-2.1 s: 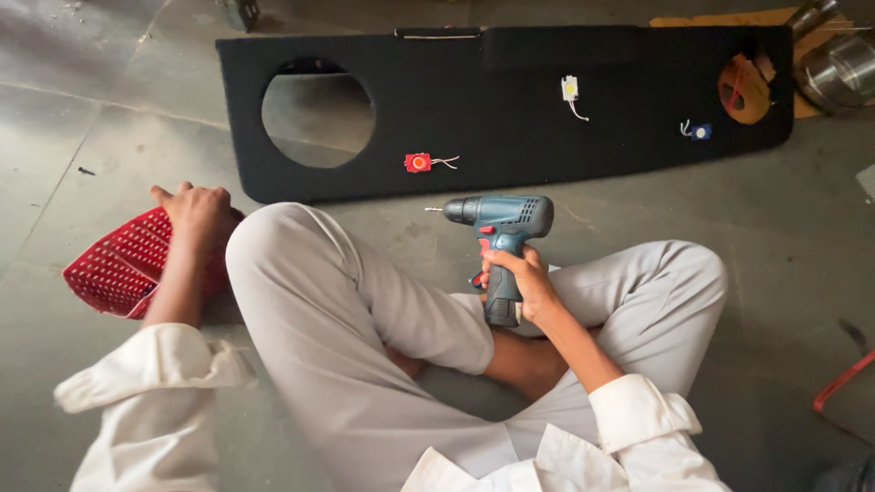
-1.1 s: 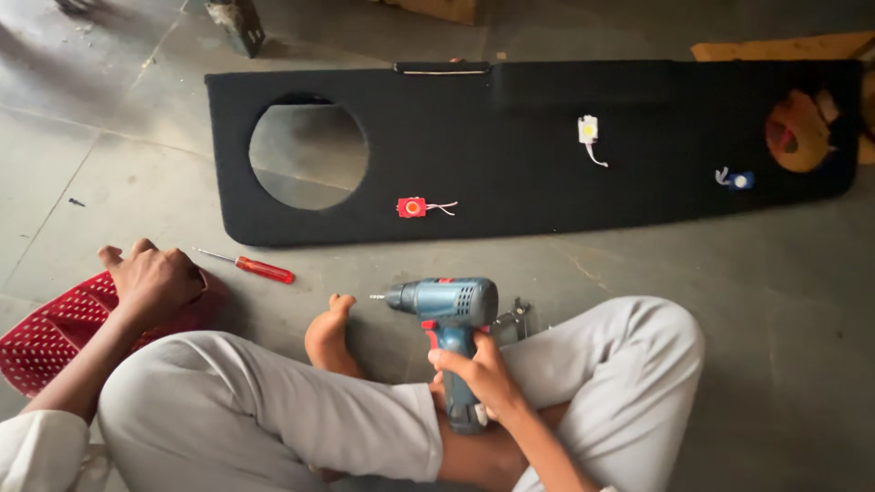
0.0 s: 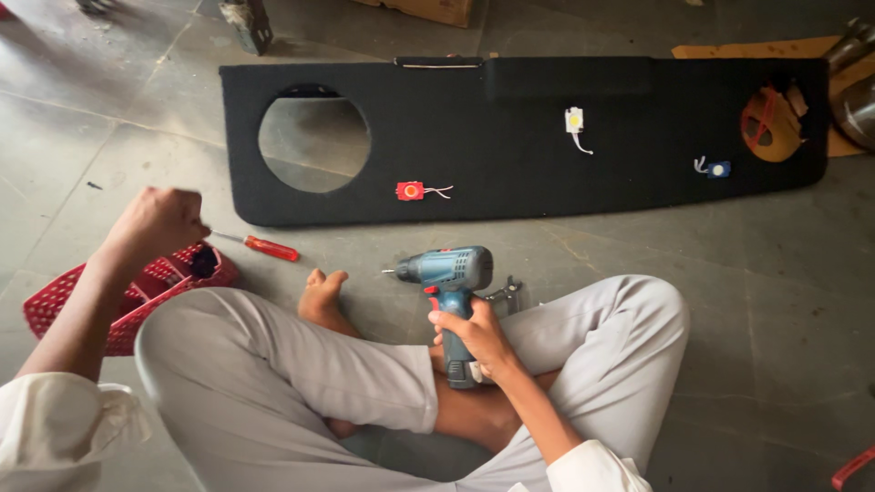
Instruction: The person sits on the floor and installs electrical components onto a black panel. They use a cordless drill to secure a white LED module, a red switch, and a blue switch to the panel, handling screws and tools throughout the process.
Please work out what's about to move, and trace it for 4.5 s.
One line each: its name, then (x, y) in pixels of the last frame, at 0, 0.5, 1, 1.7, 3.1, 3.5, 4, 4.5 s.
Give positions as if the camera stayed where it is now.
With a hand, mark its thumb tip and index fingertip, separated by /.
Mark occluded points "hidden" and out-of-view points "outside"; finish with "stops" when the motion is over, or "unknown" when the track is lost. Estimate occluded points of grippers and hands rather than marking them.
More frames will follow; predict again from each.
blue cordless drill: (451, 276) (438, 276) (436, 269) (461, 254) (454, 256) (450, 255) (453, 254) (446, 256)
small black screw: hidden (374, 185) (379, 187) (400, 201) hidden (395, 199) stops
left hand: (204, 227)/(190, 222) (360, 182)/(359, 180) (370, 187)/(377, 177) (382, 188)/(392, 184) (387, 219)/(377, 219) (388, 188)/(393, 180) stops
right hand: (431, 315)/(437, 306) (421, 315)/(427, 305) (420, 306)/(425, 299) (429, 274)/(436, 258) stops

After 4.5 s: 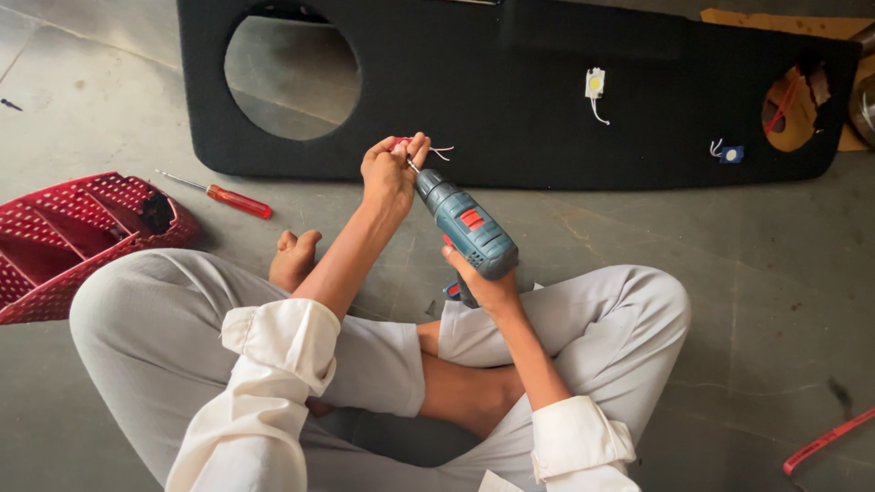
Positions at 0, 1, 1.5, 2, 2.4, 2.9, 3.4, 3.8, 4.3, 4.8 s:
blue cordless drill: (470, 235) (483, 216) (484, 210) (478, 206) (497, 191) (505, 177) (474, 130) (466, 128) (460, 131) (474, 143)
small black screw: (407, 159) (426, 156) (424, 152) (421, 153) (430, 154) (428, 155) hidden hidden hidden hidden
left hand: (401, 146)/(400, 140) (427, 170)/(419, 153) (421, 158)/(403, 145) (420, 155)/(404, 143) (418, 149)/(398, 146) (421, 167)/(414, 148) (422, 168)/(415, 155) (420, 166)/(412, 156) (411, 159)/(412, 153) (425, 172)/(417, 160)
right hand: (447, 250)/(453, 241) (457, 234)/(461, 223) (455, 227)/(459, 215) (450, 225)/(460, 213) (462, 212)/(471, 202) (479, 192)/(481, 187) (480, 171)/(482, 168) (483, 171)/(479, 164) (479, 174)/(480, 168) (484, 182)/(489, 169)

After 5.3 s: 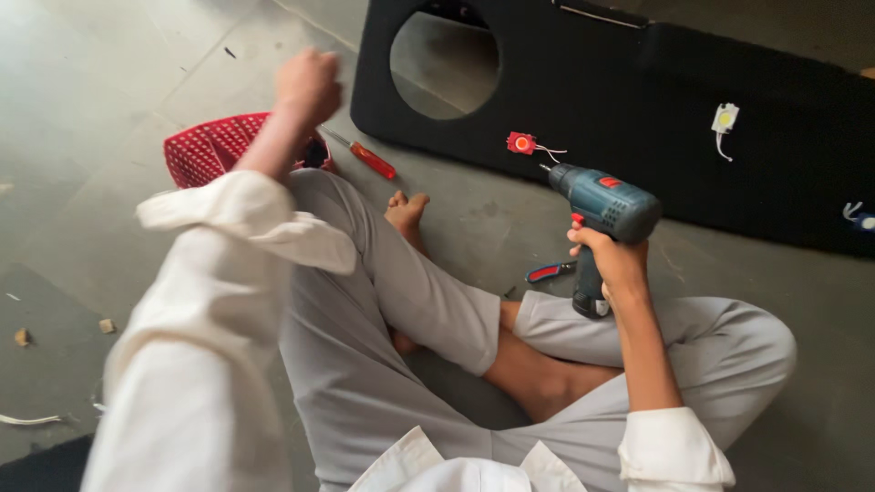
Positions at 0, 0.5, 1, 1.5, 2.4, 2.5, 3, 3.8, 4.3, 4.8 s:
blue cordless drill: (604, 205) (598, 208) (599, 206) (594, 206) (597, 206) (593, 205) (591, 203) (573, 206) (553, 211) (533, 215)
small black screw: hidden hidden hidden hidden hidden hidden hidden (511, 129) (499, 138) (500, 146)
left hand: (338, 84)/(334, 83) (291, 131)/(290, 129) (308, 159)/(303, 154) (301, 160)/(298, 158) (292, 150)/(277, 146) (290, 151)/(275, 146) (289, 111)/(275, 104) (502, 116)/(510, 121) (494, 123)/(500, 129) (495, 141)/(501, 142)
right hand: (573, 233)/(578, 215) (566, 234)/(574, 216) (570, 234)/(575, 217) (567, 235)/(573, 221) (570, 234)/(573, 222) (569, 233)/(572, 222) (568, 230)/(572, 220) (547, 225)/(554, 214) (531, 227)/(537, 219) (530, 234)/(541, 223)

